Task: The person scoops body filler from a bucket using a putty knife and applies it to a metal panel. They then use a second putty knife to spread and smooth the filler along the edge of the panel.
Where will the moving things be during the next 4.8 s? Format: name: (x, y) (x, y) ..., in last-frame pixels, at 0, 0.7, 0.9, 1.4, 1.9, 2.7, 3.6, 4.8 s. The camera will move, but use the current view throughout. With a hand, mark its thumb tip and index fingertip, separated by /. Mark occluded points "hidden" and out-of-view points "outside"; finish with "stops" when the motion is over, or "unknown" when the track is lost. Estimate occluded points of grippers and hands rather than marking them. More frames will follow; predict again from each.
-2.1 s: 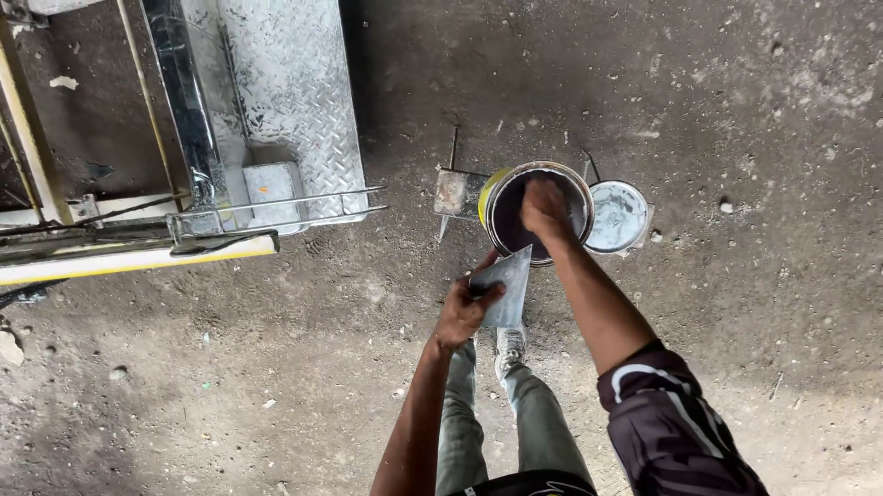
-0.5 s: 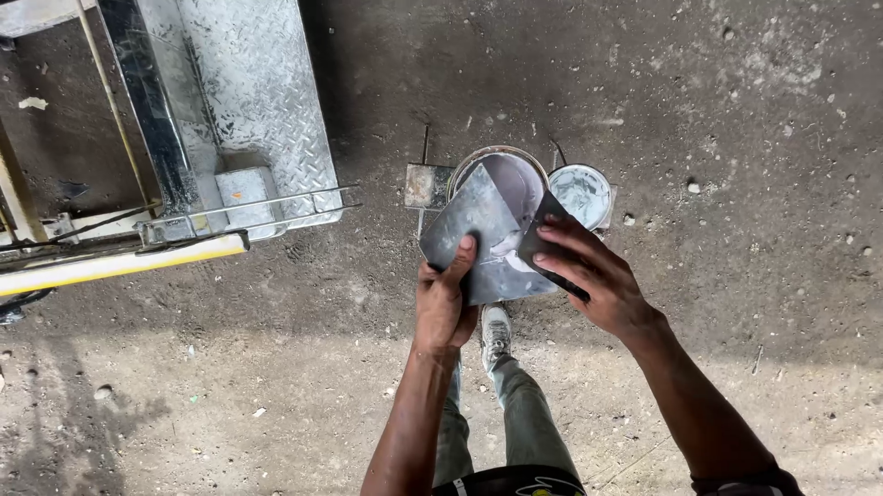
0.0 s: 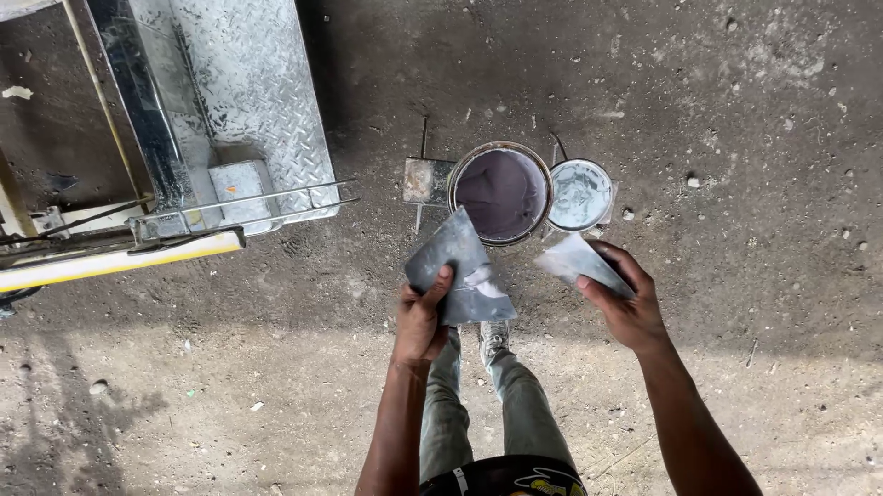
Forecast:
large metal putty blade: (458, 271) (483, 262) (492, 246) (468, 275) (410, 273) (411, 275) (473, 231) (442, 305)
small metal putty blade: (584, 266) (558, 271) (530, 290) (541, 295) (529, 183) (497, 175) (537, 238) (468, 246)
round metal can lid: (578, 194) (578, 194) (578, 194) (578, 194) (578, 194) (578, 194) (578, 194) (566, 178)
left hand: (443, 272)/(448, 266) (476, 266)/(486, 278) (489, 259)/(489, 233) (457, 278)/(463, 273) (394, 276)/(394, 265) (399, 280)/(402, 273) (460, 234)/(470, 224) (430, 307)/(439, 302)
right hand: (581, 281)/(585, 247) (556, 299)/(528, 270) (539, 315)/(501, 294) (528, 331)/(525, 314) (533, 195)/(540, 172) (507, 181)/(507, 165) (542, 265)/(522, 250) (577, 209)/(578, 207)

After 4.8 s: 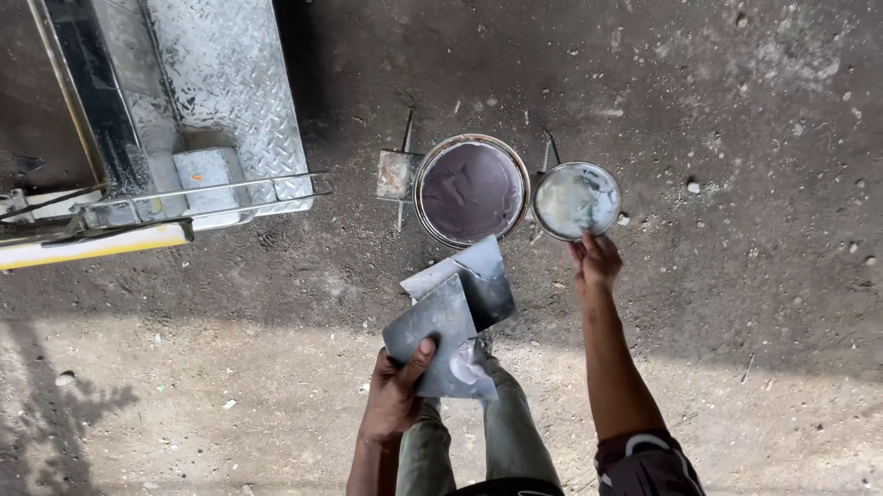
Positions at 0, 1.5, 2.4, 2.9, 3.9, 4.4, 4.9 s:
large metal putty blade: (439, 344) (416, 405) outside outside outside outside outside
small metal putty blade: (469, 280) (427, 334) outside outside outside outside outside
round metal can lid: (577, 201) (514, 208) outside stops
left hand: (426, 347)/(436, 339) (400, 412)/(412, 395) outside outside outside outside outside
right hand: (587, 231)/(588, 227) (503, 248)/(494, 212) outside unknown

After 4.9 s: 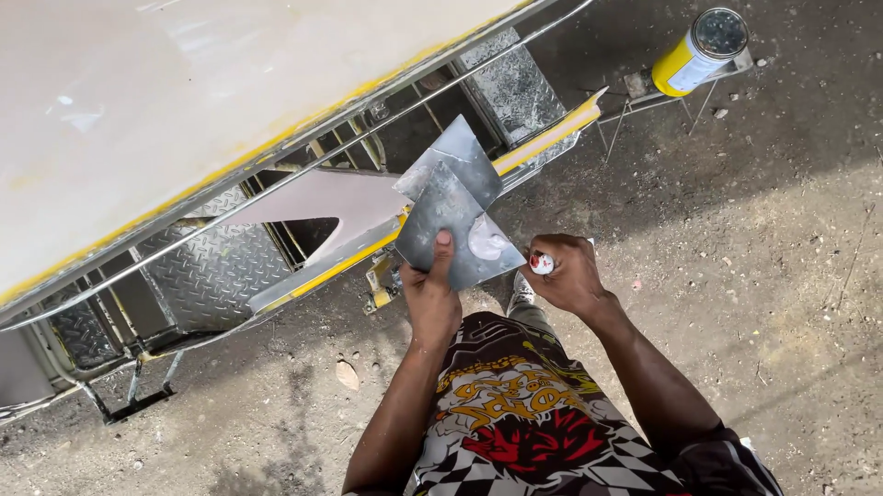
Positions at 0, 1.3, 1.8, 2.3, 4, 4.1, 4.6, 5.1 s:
large metal putty blade: (454, 231) (457, 234) (455, 235) (447, 241) (433, 275) (412, 254) (408, 215) (415, 219)
small metal putty blade: (455, 163) (461, 175) (463, 175) (456, 181) (415, 213) (387, 186) (376, 134) (385, 147)
white hardener tube with red tip: (548, 260) (547, 263) (548, 264) (548, 259) hidden outside (519, 188) (521, 174)
left hand: (442, 238)/(449, 230) (444, 239)/(449, 230) (446, 239)/(454, 234) (435, 245)/(437, 234) (421, 282)/(424, 273) (403, 268)/(405, 256) (398, 228)/(398, 209) (407, 228)/(409, 215)

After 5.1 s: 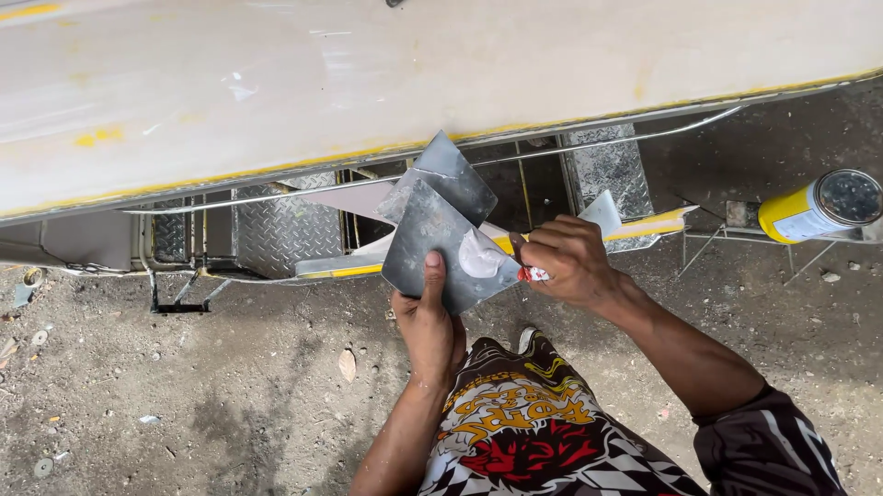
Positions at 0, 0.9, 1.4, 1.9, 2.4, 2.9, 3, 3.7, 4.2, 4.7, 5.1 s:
large metal putty blade: (444, 252) (446, 249) (444, 265) (460, 287) (522, 316) (608, 294) (641, 299) (682, 305) (659, 314) (655, 317) (666, 321)
small metal putty blade: (446, 178) (436, 174) (431, 196) (460, 216) (580, 270) (740, 365) (735, 380) (739, 408) (729, 405) (737, 395) (748, 403)
white hardener tube with red tip: (560, 252) (571, 237) outside outside hidden hidden hidden hidden hidden hidden hidden
left hand: (433, 258)/(440, 245) (434, 261)/(443, 249) (431, 278)/(434, 263) (447, 296)/(455, 282) (510, 314)/(515, 302) (592, 288)/(592, 287) (629, 299)/(624, 303) (684, 318)/(667, 332) (656, 320)/(648, 336) (652, 318)/(631, 340) (656, 315)/(651, 309)
right hand: (521, 259)/(539, 263) (535, 253)/(545, 247) (560, 46)/(596, 11) unknown

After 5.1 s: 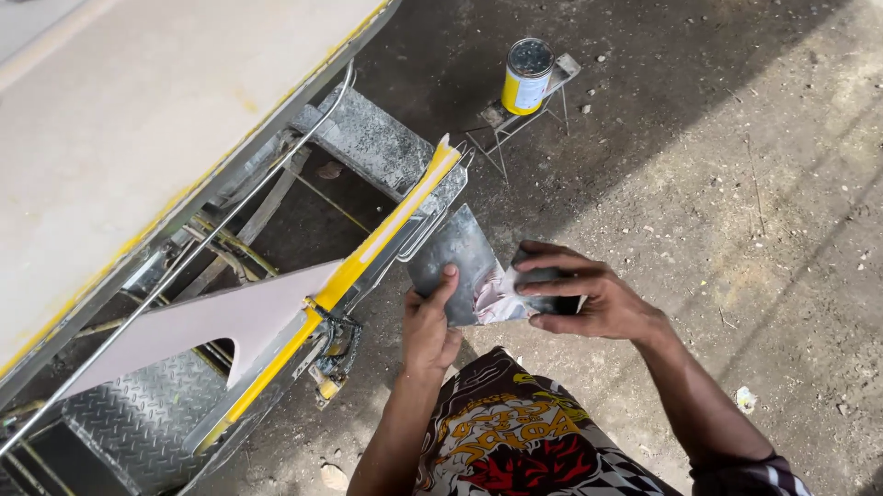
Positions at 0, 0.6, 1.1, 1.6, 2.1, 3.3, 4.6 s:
large metal putty blade: (462, 270) (460, 256) (450, 278) (449, 260) (437, 268) (432, 269) (439, 306)
small metal putty blade: (544, 282) (529, 288) (549, 265) (504, 287) (555, 258) (513, 305) (534, 259)
left hand: (450, 274)/(448, 270) (460, 267)/(463, 295) (441, 279)/(449, 283) (452, 273)/(466, 281) (413, 272)/(431, 260) (431, 282)/(446, 281) (431, 309)/(441, 302)
right hand: (538, 329)/(522, 296) (533, 344)/(506, 313) (540, 320)/(523, 288) (513, 333)/(491, 305) (546, 299)/(531, 274) (515, 351)/(501, 329) (535, 318)/(510, 289)

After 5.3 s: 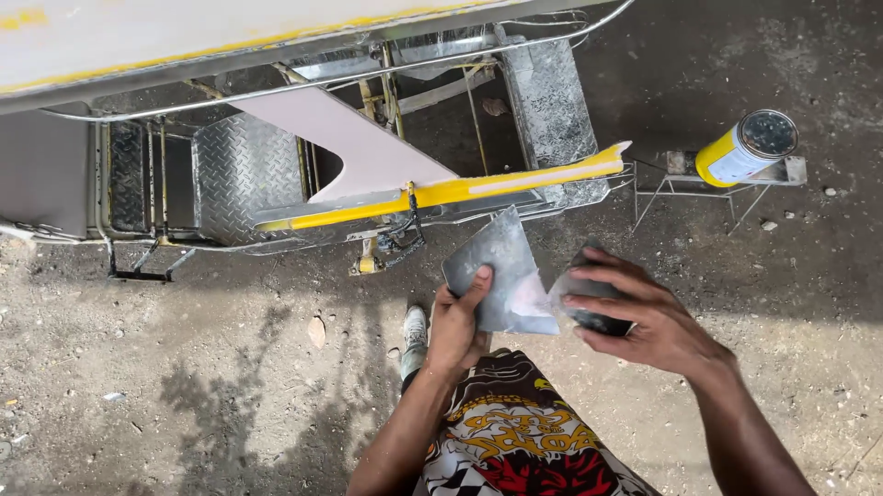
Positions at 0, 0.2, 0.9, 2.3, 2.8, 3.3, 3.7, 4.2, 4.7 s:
large metal putty blade: (499, 276) (507, 268) (505, 279) (445, 285) (453, 305) (461, 274) (466, 298) (465, 299) (459, 302)
small metal putty blade: (593, 293) (587, 299) (573, 302) (502, 322) (494, 336) (491, 338) (495, 332) (505, 336) (506, 341)
left hand: (486, 271)/(496, 275) (495, 268)/(507, 270) (494, 272)/(504, 272) (439, 286)/(436, 314) (445, 293)/(457, 296) (456, 291)/(465, 260) (455, 294)/(469, 296) (458, 298)/(461, 322) (453, 295)/(463, 296)
right hand: (579, 339)/(568, 305) (578, 345)/(571, 312) (558, 355)/(551, 315) (480, 371)/(474, 332) (475, 381)/(474, 344) (479, 363)/(469, 330) (484, 375)/(475, 346) (491, 378)/(484, 339) (480, 384)/(481, 346)

